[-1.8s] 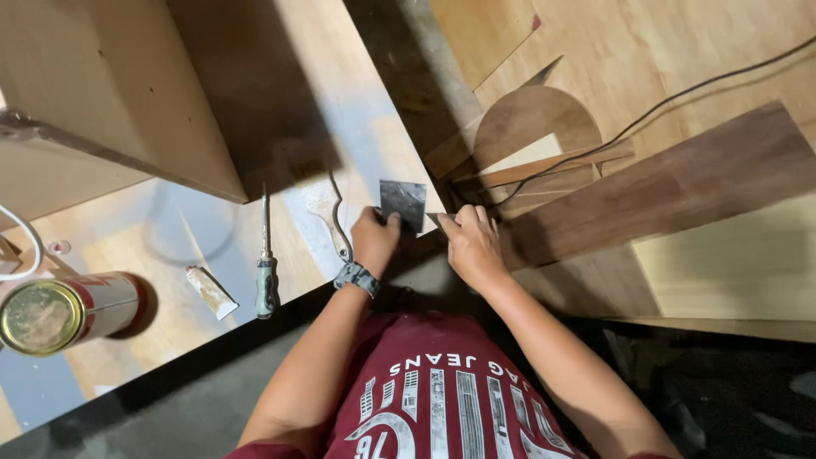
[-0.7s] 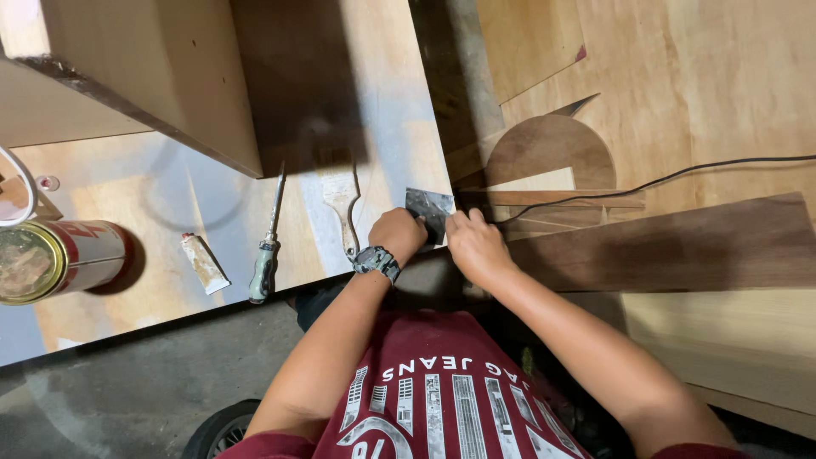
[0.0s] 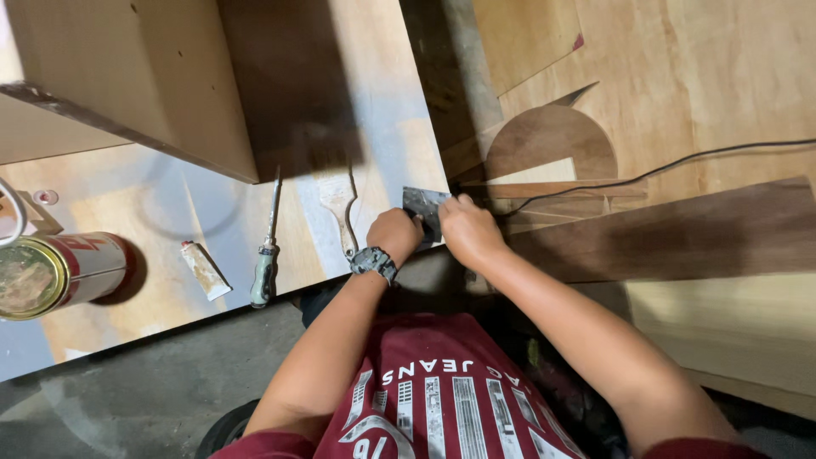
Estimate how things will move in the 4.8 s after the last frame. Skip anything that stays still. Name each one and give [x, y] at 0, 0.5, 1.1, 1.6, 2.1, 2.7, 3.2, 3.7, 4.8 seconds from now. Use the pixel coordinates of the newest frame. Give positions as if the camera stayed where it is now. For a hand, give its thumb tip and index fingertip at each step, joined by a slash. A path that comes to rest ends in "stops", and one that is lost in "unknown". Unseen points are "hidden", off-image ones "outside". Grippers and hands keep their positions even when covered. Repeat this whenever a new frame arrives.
right hand: [447, 220]/[447, 221] [452, 224]/[452, 224] [449, 208]/[449, 213] [456, 227]/[457, 229] [442, 213]/[443, 215] [436, 229]/[436, 232] [429, 208]/[431, 216] [435, 223]/[435, 228] [442, 219]/[444, 221]

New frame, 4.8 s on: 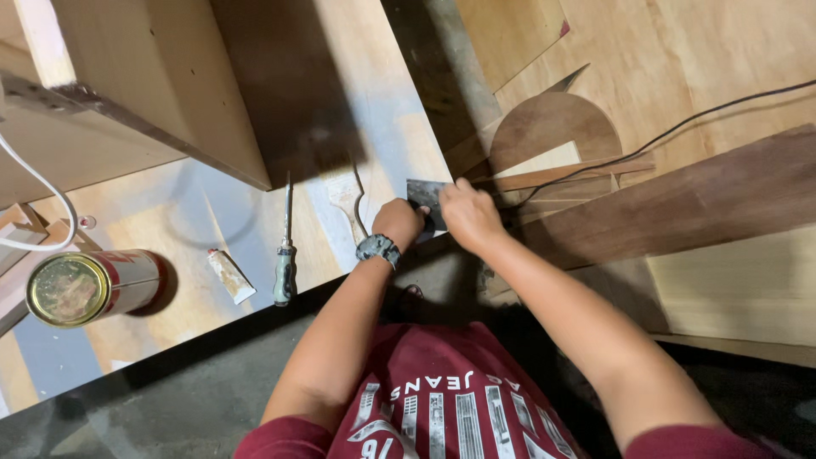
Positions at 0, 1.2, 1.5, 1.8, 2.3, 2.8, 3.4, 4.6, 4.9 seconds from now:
right hand: [446, 206]/[448, 208] [436, 198]/[437, 199] [436, 195]/[435, 197] [437, 196]/[436, 200] [429, 207]/[431, 206] [433, 201]/[434, 203] [439, 217]/[441, 216] [441, 211]/[443, 212] [444, 241]/[446, 242]

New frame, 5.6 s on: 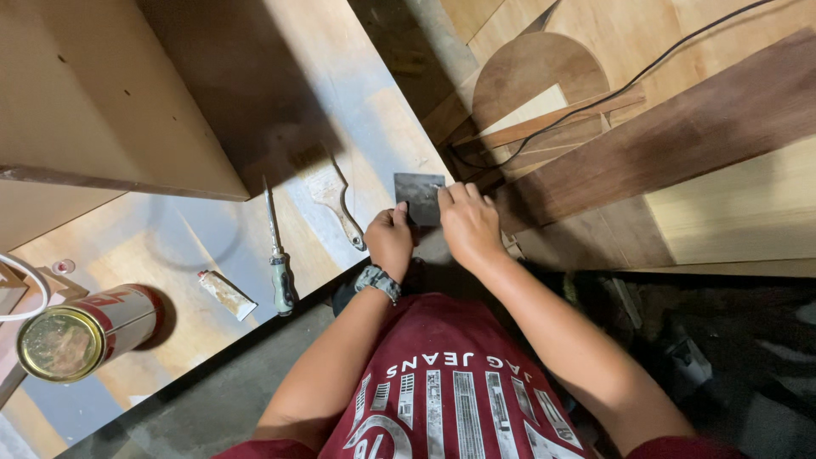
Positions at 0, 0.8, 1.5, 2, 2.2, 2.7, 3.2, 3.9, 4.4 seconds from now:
flat metal scraper blade: [418, 199] [420, 202] [420, 199] [422, 199] [421, 199] [418, 198] [415, 199] [422, 228] [437, 208]
flat metal scraper blade: [437, 189] [436, 197] hidden hidden hidden hidden hidden [510, 216] [518, 211]
left hand: [395, 206]/[402, 225] [431, 222]/[440, 244] [434, 219]/[446, 242] [435, 218]/[447, 242] [435, 218]/[445, 234] [435, 214]/[446, 225] [432, 215]/[443, 227] [423, 238]/[430, 242] [420, 229]/[413, 201]
right hand: [444, 217]/[444, 197] [437, 224]/[443, 209] [445, 213]/[447, 211] [449, 208]/[450, 210] [446, 207]/[448, 207] [444, 191]/[445, 193] [432, 199]/[436, 192] [509, 213]/[515, 194] [513, 211]/[518, 193]

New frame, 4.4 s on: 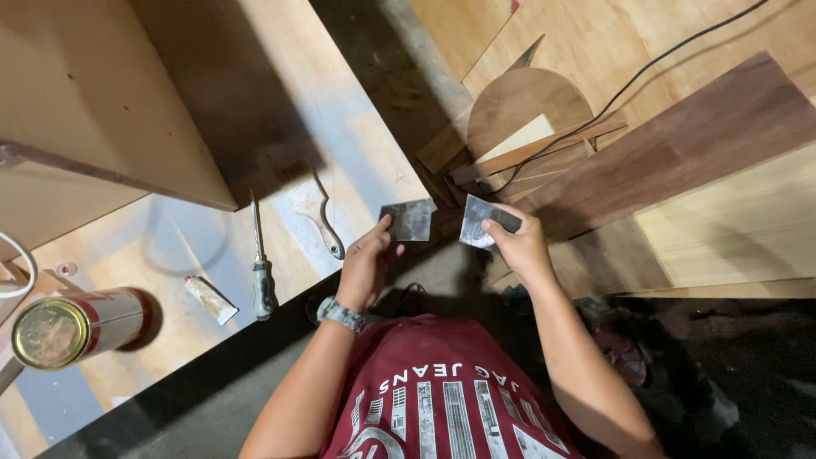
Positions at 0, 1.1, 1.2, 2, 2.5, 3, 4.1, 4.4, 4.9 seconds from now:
flat metal scraper blade: [407, 221] [403, 212] [400, 212] [396, 220] [402, 219] [392, 224] stops
flat metal scraper blade: [485, 223] [409, 218] [405, 222] hidden hidden hidden hidden hidden hidden
left hand: [389, 239]/[386, 214] [409, 229]/[417, 238] [405, 231]/[414, 238] [415, 243]/[418, 250] [413, 247]/[416, 252] [412, 248]/[414, 253] [408, 241]/[407, 250] stops
right hand: [480, 223]/[484, 207] [418, 246]/[407, 222] [416, 245]/[406, 229] [403, 247]/[402, 231] [416, 262]/[413, 244] [400, 228]/[403, 218] [400, 228]/[402, 227] [417, 242]/[417, 244] [408, 220]/[412, 224]

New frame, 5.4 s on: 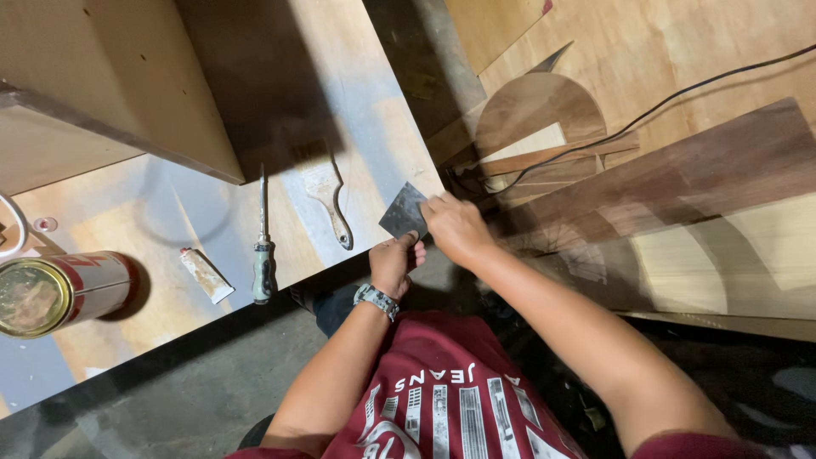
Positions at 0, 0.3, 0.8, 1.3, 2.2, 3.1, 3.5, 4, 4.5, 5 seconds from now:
flat metal scraper blade: [404, 213] [401, 214] [405, 211] [399, 213] [400, 214] [416, 234] [423, 236] [475, 254] [476, 264] [494, 268]
flat metal scraper blade: hidden hidden hidden hidden hidden hidden [510, 237] [519, 224] [508, 231] [530, 244]
left hand: [416, 233]/[418, 242] [416, 234]/[418, 243] [417, 235]/[417, 244] [416, 232]/[418, 240] [416, 235]/[419, 244] [423, 251]/[421, 253] [407, 250]/[410, 263] [462, 247]/[468, 242] [466, 255]/[474, 247] [483, 259]/[492, 256]
right hand: [428, 219]/[426, 219] [418, 202]/[417, 205] [425, 225]/[425, 231] [414, 198]/[416, 204] [415, 208]/[419, 214] [428, 183]/[419, 181] [513, 225]/[527, 201] [524, 209]/[533, 193] [508, 215]/[521, 197] [533, 230]/[545, 212]

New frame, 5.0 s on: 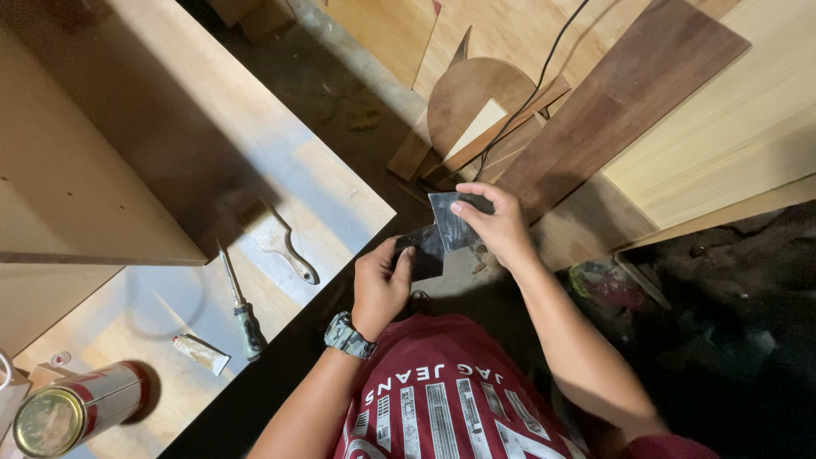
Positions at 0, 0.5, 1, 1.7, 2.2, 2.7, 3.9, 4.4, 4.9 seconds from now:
flat metal scraper blade: [422, 252] [406, 227] [416, 215] [423, 223] [423, 220] [424, 223] [419, 216] [416, 234] [399, 228]
flat metal scraper blade: [456, 219] [462, 263] [475, 225] [478, 204] [467, 227] [471, 208] [493, 184] [463, 215] [458, 225]
left hand: [408, 248]/[417, 242] [390, 230]/[397, 226] [406, 236]/[419, 219] [410, 242]/[427, 227] [410, 239]/[423, 222] [414, 241]/[427, 225] [409, 240]/[422, 221] [404, 225]/[409, 223] [385, 220]/[390, 216]
right hand: [453, 206]/[457, 186] [458, 250]/[453, 230] [483, 230]/[471, 217] [487, 191]/[488, 187] [479, 235]/[470, 223] [480, 203]/[481, 203] [498, 180]/[500, 180] [469, 211]/[472, 202] [465, 222]/[467, 211]

